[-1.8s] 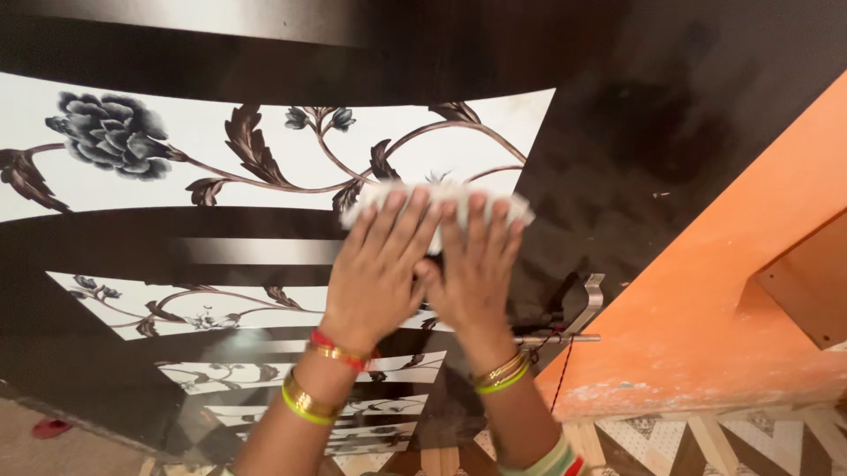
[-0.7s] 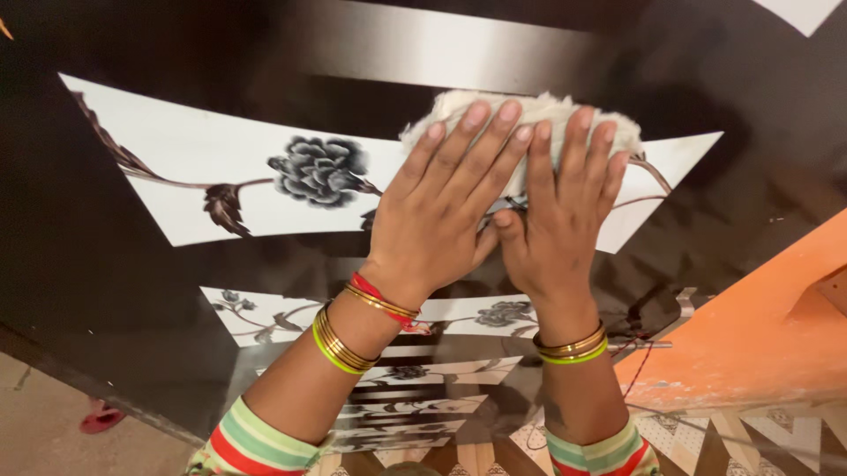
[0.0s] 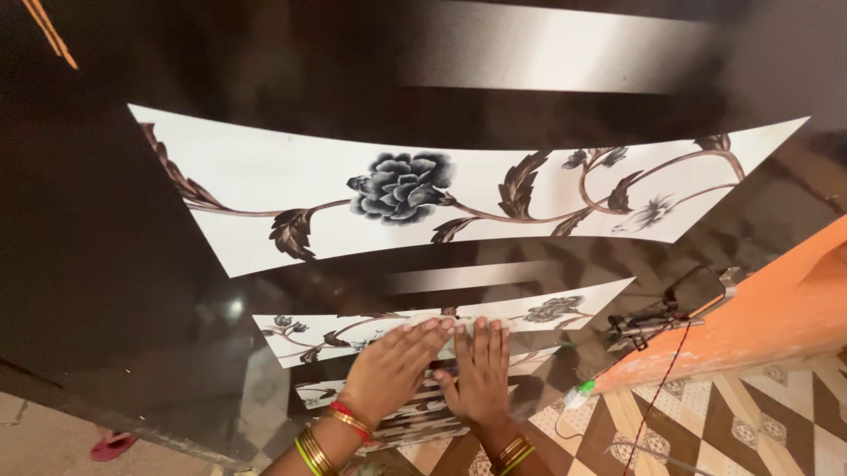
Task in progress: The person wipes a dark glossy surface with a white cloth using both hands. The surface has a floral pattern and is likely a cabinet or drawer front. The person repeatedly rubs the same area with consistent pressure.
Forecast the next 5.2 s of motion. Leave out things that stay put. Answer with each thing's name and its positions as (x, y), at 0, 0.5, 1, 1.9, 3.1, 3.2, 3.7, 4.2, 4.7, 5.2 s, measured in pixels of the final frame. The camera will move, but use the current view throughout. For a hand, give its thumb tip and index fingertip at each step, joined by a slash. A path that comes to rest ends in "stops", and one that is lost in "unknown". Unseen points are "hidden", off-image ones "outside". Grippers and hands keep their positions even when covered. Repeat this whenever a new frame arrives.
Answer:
white cloth: (450, 333) (489, 129) (408, 313) (342, 178) (487, 140) (558, 108) (710, 166) (616, 235) (400, 194) (497, 165)
left hand: (429, 367)/(449, 324) (468, 202)/(484, 122) (390, 342)/(405, 304) (342, 241)/(336, 170) (491, 214)/(482, 134) (552, 188)/(558, 98) (665, 224)/(730, 163) (550, 272)/(625, 235) (423, 257)/(397, 178) (499, 237)/(481, 164)
right hand: (441, 370)/(463, 324) (470, 214)/(520, 122) (398, 346)/(420, 307) (329, 247)/(357, 156) (482, 217)/(498, 119) (547, 187)/(578, 87) (666, 221)/(729, 175) (584, 288)/(633, 237) (386, 294)/(412, 186) (507, 255)/(503, 156)

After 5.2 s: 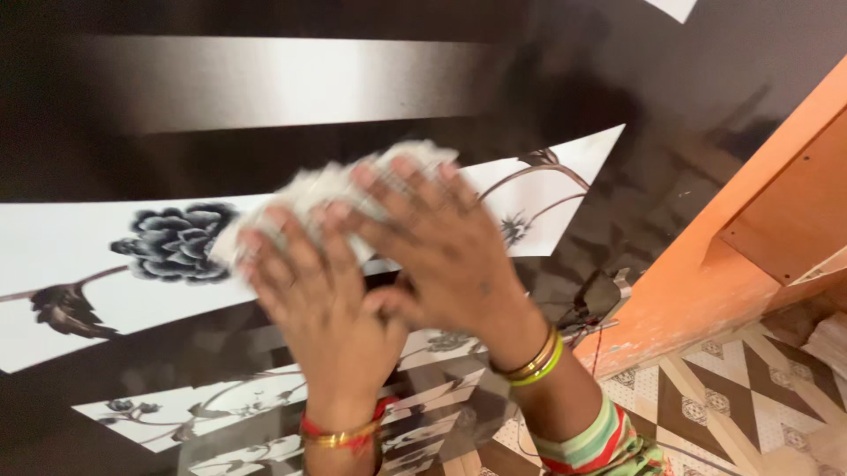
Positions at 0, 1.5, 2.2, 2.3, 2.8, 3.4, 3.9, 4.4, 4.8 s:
white cloth: (339, 208) (373, 191) (268, 312) (313, 290) (538, 230) (498, 267) (251, 343) (267, 376) (422, 312)
left hand: (375, 275)/(320, 210) (360, 247)/(367, 188) (343, 336)/(249, 319) (348, 319)/(288, 281) (520, 260)/(548, 213) (491, 310)/(506, 261) (274, 376)/(244, 339) (302, 393)/(258, 372) (416, 341)/(425, 304)
right hand: (357, 301)/(337, 200) (356, 257)/(392, 171) (283, 369)/(259, 304) (314, 341)/(293, 273) (528, 272)/(563, 212) (497, 308)/(524, 258) (235, 391)/(232, 326) (265, 410)/(255, 358) (412, 348)/(439, 293)

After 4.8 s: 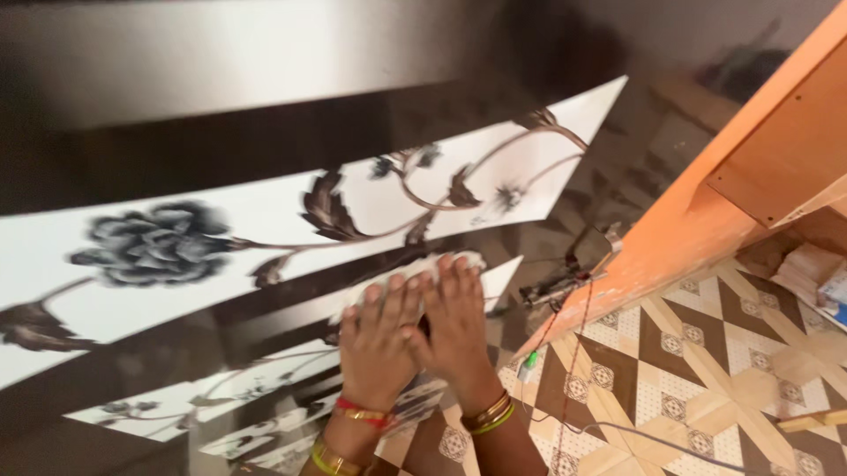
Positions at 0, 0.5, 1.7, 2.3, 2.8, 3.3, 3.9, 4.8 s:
white cloth: (410, 287) (480, 300) (432, 289) (463, 316) (496, 231) (357, 170) (534, 54) (470, 276)
left hand: (406, 317)/(413, 279) (474, 333)/(487, 293) (433, 312)/(432, 277) (462, 352)/(482, 311) (476, 276)/(503, 226) (382, 211)/(330, 159) (517, 136)/(539, 40) (447, 313)/(479, 272)
right hand: (404, 324)/(427, 266) (476, 330)/(497, 291) (426, 327)/(441, 270) (467, 341)/(478, 307) (479, 271)/(522, 218) (346, 252)/(353, 148) (494, 137)/(562, 44) (453, 323)/(481, 274)

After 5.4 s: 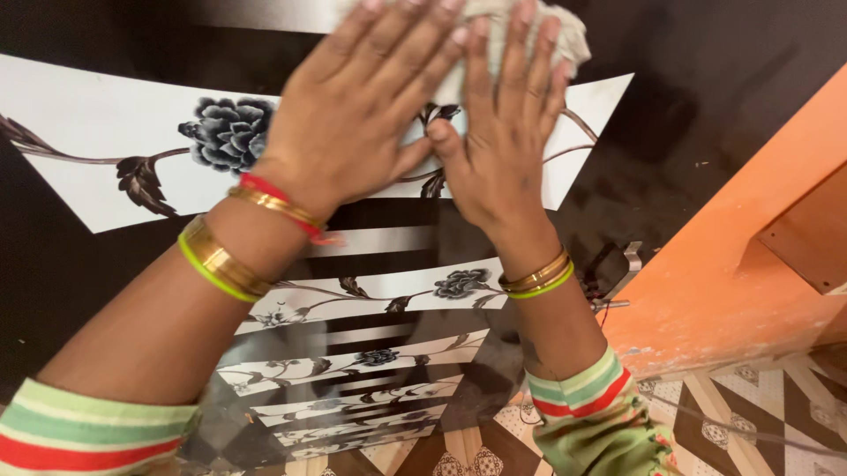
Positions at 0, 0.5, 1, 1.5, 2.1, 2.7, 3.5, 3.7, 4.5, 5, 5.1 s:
white cloth: (470, 40) (280, 188) (306, 327) (304, 293) (287, 160) (317, 324) (470, 132) (450, 241) (521, 129) (517, 254) (493, 285)
left hand: (445, 119)/(452, 22) (313, 241)/(264, 187) (339, 362)/(299, 329) (323, 334)/(296, 295) (283, 219)/(273, 158) (331, 369)/(309, 326) (457, 201)/(464, 134) (438, 282)/(446, 233) (494, 195)/(516, 131) (475, 292)/(523, 257) (459, 320)/(502, 291)
right hand: (427, 120)/(477, 22) (275, 264)/(270, 179) (319, 374)/(297, 320) (310, 329)/(296, 282) (269, 243)/(297, 156) (302, 372)/(315, 315) (454, 205)/(485, 126) (434, 285)/(463, 228) (501, 207)/(547, 134) (490, 289)/(535, 252) (471, 320)/(508, 287)

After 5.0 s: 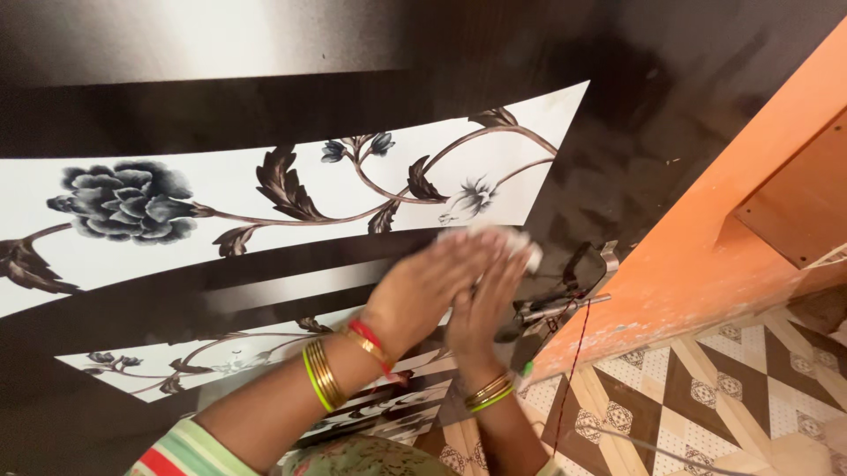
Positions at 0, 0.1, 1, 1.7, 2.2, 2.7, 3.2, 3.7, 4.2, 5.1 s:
white cloth: (490, 250) (470, 281) (359, 125) (323, 351) (233, 135) (279, 302) (313, 337) (284, 359) (438, 276) (350, 323)
left hand: (451, 292)/(496, 253) (438, 320)/(480, 287) (345, 205)/(355, 124) (319, 390)/(315, 349) (241, 214)/(225, 138) (305, 326)/(275, 300) (329, 353)/(304, 332) (315, 362)/(262, 357) (451, 303)/(438, 269) (359, 349)/(344, 318)
right hand: (464, 290)/(509, 245) (449, 320)/(486, 281) (344, 214)/(398, 122) (320, 388)/(330, 337) (230, 231)/(257, 124) (276, 345)/(268, 293) (290, 390)/(302, 329) (270, 410)/(267, 356) (430, 324)/(446, 266) (321, 365)/(331, 316)

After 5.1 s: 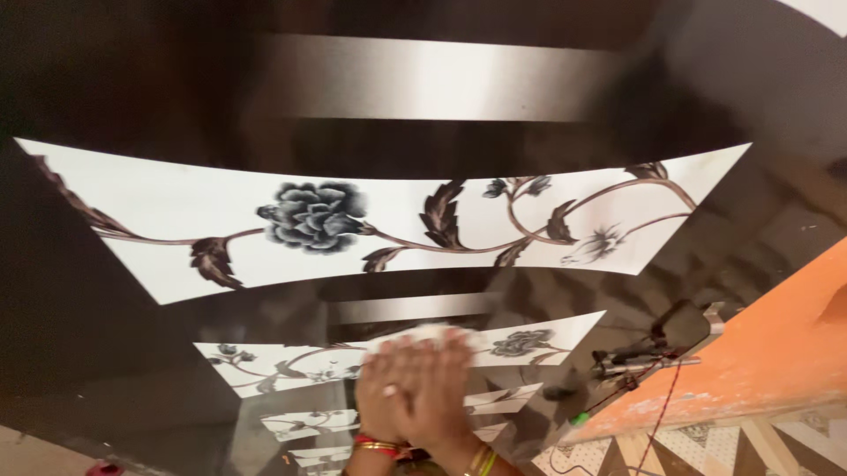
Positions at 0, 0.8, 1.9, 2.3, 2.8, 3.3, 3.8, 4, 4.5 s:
white cloth: (422, 346) (429, 365) (363, 328) (320, 310) (565, 276) (597, 231) (345, 261) (391, 204) (626, 222)
left hand: (422, 373)/(415, 341) (441, 388)/(423, 358) (403, 359)/(384, 323) (368, 354)/(338, 311) (541, 310)/(581, 269) (552, 281)/(600, 232) (404, 282)/(353, 248) (449, 240)/(407, 191) (589, 271)/(615, 218)
right hand: (392, 384)/(410, 338) (413, 394)/(417, 350) (341, 379)/(341, 316) (331, 366)/(317, 305) (546, 324)/(595, 274) (564, 286)/(634, 230) (347, 330)/(330, 258) (376, 289)/(390, 194) (598, 277)/(637, 216)

